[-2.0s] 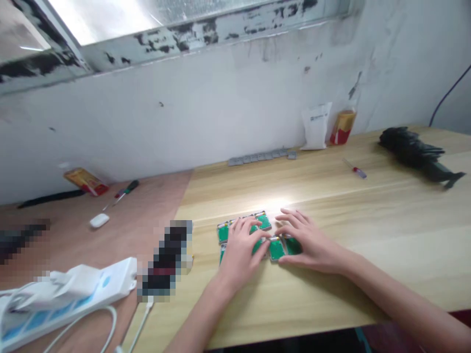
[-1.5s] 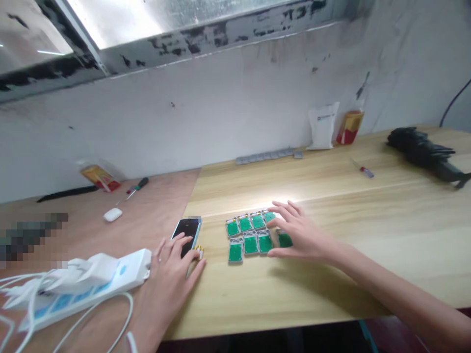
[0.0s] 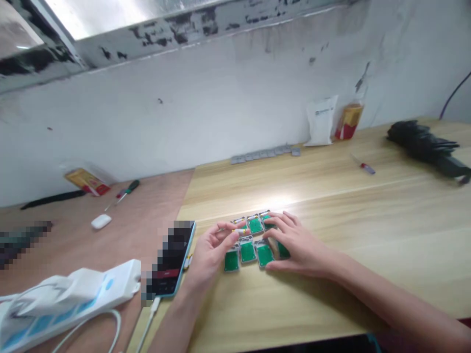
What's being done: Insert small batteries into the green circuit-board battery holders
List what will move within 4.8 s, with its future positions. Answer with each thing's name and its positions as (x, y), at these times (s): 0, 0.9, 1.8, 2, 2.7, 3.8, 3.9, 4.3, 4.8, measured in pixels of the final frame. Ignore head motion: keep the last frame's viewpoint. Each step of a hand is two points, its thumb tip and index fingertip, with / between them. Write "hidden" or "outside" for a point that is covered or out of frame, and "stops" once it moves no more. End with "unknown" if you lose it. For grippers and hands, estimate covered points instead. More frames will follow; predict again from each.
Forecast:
green circuit-board battery holder: (247, 252) (247, 252) (247, 252) (247, 252) (247, 252) (247, 252) (248, 260) (246, 262) (249, 258)
small yellow and silver battery: (244, 231) (237, 232) (248, 237) (258, 238) (263, 241) hidden hidden hidden hidden
small yellow and silver battery: hidden (193, 259) (193, 259) (193, 259) (193, 259) (193, 263) (195, 261) (201, 258) (226, 245)
left hand: (240, 233)/(237, 231) (236, 230)/(239, 230) (247, 239)/(245, 235) (260, 243)/(261, 241) (263, 243)/(262, 244) (195, 269)/(194, 261) (196, 266)/(196, 261) (200, 264)/(200, 261) (224, 251)/(228, 244)
right hand: (266, 269)/(264, 243) (267, 269)/(265, 242) (267, 269)/(265, 243) (267, 268)/(264, 241) (267, 269)/(263, 243) (259, 281)/(250, 258) (257, 281)/(249, 257) (255, 275)/(251, 251) (254, 274)/(253, 249)

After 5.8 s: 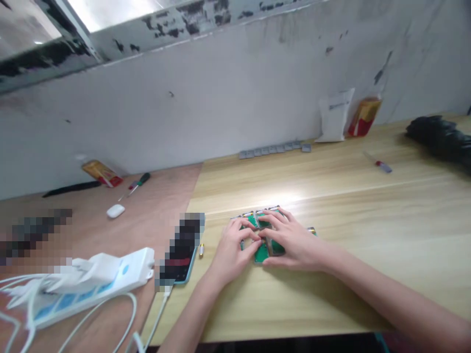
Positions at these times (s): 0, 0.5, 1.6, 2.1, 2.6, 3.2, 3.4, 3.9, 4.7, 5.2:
green circuit-board battery holder: (237, 253) (237, 253) (242, 264) (243, 263) stops
small yellow and silver battery: (202, 250) (202, 250) (212, 248) (234, 252) (238, 250) (239, 248) (239, 248) (237, 249) (242, 250) (244, 249)
left hand: (260, 241)/(261, 244) (223, 250)/(225, 234) (213, 254)/(217, 244) (232, 258)/(234, 252) (235, 253)/(237, 251) (234, 253)/(241, 243) (230, 253)/(240, 244) (233, 252)/(232, 250) (240, 251)/(243, 251) (241, 257)/(249, 254)
right hand: (264, 264)/(258, 240) (268, 267)/(261, 241) (248, 280)/(242, 245) (246, 282)/(244, 252) (246, 279)/(245, 251) (246, 280)/(243, 248) (246, 279)/(245, 250) (247, 279)/(245, 250) stops

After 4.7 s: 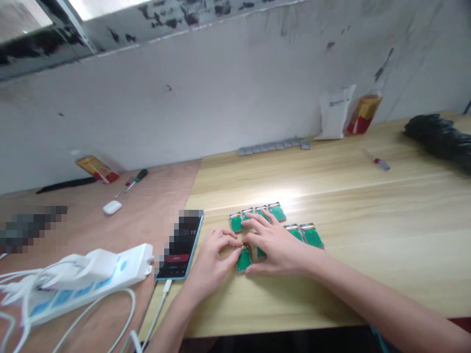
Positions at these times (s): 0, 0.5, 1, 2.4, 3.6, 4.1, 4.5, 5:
green circuit-board battery holder: (277, 212) (277, 212) (277, 212) (279, 209) stops
left hand: (240, 247)/(243, 247) (241, 252)/(249, 250) (242, 245)/(243, 248) (274, 207)/(276, 208) (276, 210)/(277, 210) (278, 211)/(280, 210) (270, 201)/(273, 200) (267, 203)/(269, 202)
right hand: (246, 275)/(246, 247) (248, 275)/(248, 248) (247, 273)/(246, 247) (276, 213)/(281, 204) (283, 212)/(276, 205) (284, 212)/(276, 205) (283, 213)/(276, 205) (283, 214)/(280, 201)

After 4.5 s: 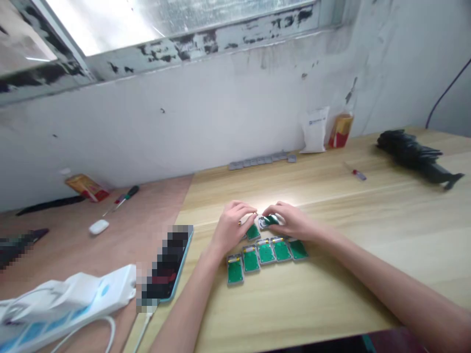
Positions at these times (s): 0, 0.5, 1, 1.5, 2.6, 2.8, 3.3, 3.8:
small yellow and silver battery: (255, 214) (254, 215) (207, 234) hidden hidden hidden hidden hidden
left hand: (256, 216)/(260, 215) (254, 218)/(257, 217) (208, 238)/(211, 237) (207, 247)/(211, 245) (212, 212)/(214, 204) (212, 218)/(211, 220) (197, 248)/(197, 249) (239, 230)/(242, 229)
right hand: (271, 227)/(264, 220) (271, 228)/(268, 216) (270, 222)/(269, 215) (247, 236)/(250, 228) (260, 234)/(256, 230) (260, 233)/(256, 230) (258, 238)/(256, 232) (255, 238)/(258, 228)

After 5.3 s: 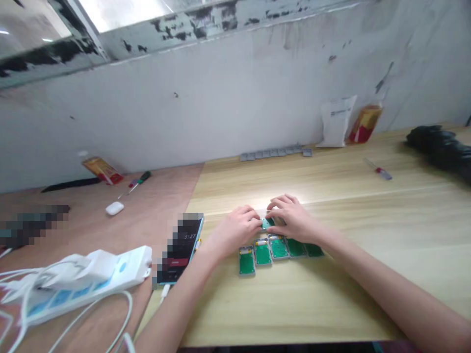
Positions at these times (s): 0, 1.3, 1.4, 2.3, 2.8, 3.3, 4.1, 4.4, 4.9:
small yellow and silver battery: hidden hidden hidden (247, 227) (246, 227) (209, 240) hidden hidden hidden
small yellow and silver battery: (232, 221) (232, 221) (232, 221) (232, 221) (232, 221) (232, 221) (226, 233) stops
left hand: (264, 229)/(263, 228) (233, 242)/(234, 238) (230, 239)/(232, 237) (245, 231)/(245, 231) (245, 233)/(247, 232) (209, 245)/(212, 245) (224, 237)/(231, 233) (223, 239)/(231, 236) (226, 238)/(232, 237)
right hand: (267, 231)/(267, 222) (245, 226)/(245, 221) (252, 226)/(247, 221) (258, 232)/(251, 228) (259, 232)/(250, 228) (254, 235)/(252, 228) (246, 230)/(245, 224) (238, 242)/(234, 236) (246, 231)/(240, 235)

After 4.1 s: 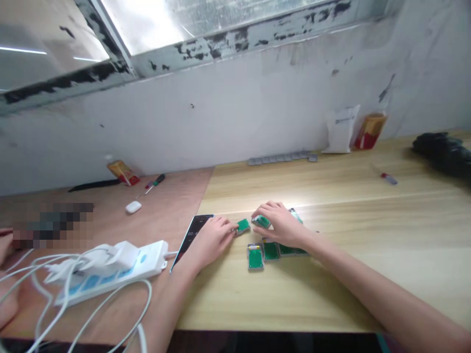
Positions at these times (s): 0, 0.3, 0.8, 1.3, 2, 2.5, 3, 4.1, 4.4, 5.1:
green circuit-board battery holder: (255, 258) (255, 258) (255, 258) (255, 258) (255, 258) (255, 258) (246, 265) (251, 262) (251, 262) (252, 258)
green circuit-board battery holder: (242, 227) (239, 231) (243, 230) (243, 230) (248, 228) (253, 223) stops
small yellow and silver battery: (254, 247) (254, 247) (254, 247) (254, 247) (254, 247) (254, 247) hidden hidden hidden (244, 255)
small yellow and silver battery: (237, 227) (235, 232) (238, 231) (221, 235) stops
left hand: (234, 233)/(241, 230) (234, 235)/(241, 233) (236, 234)/(242, 234) (223, 236)/(227, 235) (246, 233)/(247, 225) (254, 231)/(261, 222) (240, 261)/(248, 255) (243, 266)/(246, 267) (244, 266)/(246, 266) (240, 270)/(248, 257)
right hand: (255, 227)/(254, 221) (248, 238)/(244, 233) (254, 228)/(249, 232) (256, 230)/(251, 231) (283, 216)/(280, 215) (298, 219)/(293, 214) (277, 227)/(276, 225) (255, 269)/(253, 266) (255, 268)/(253, 267) (253, 263)/(252, 262)

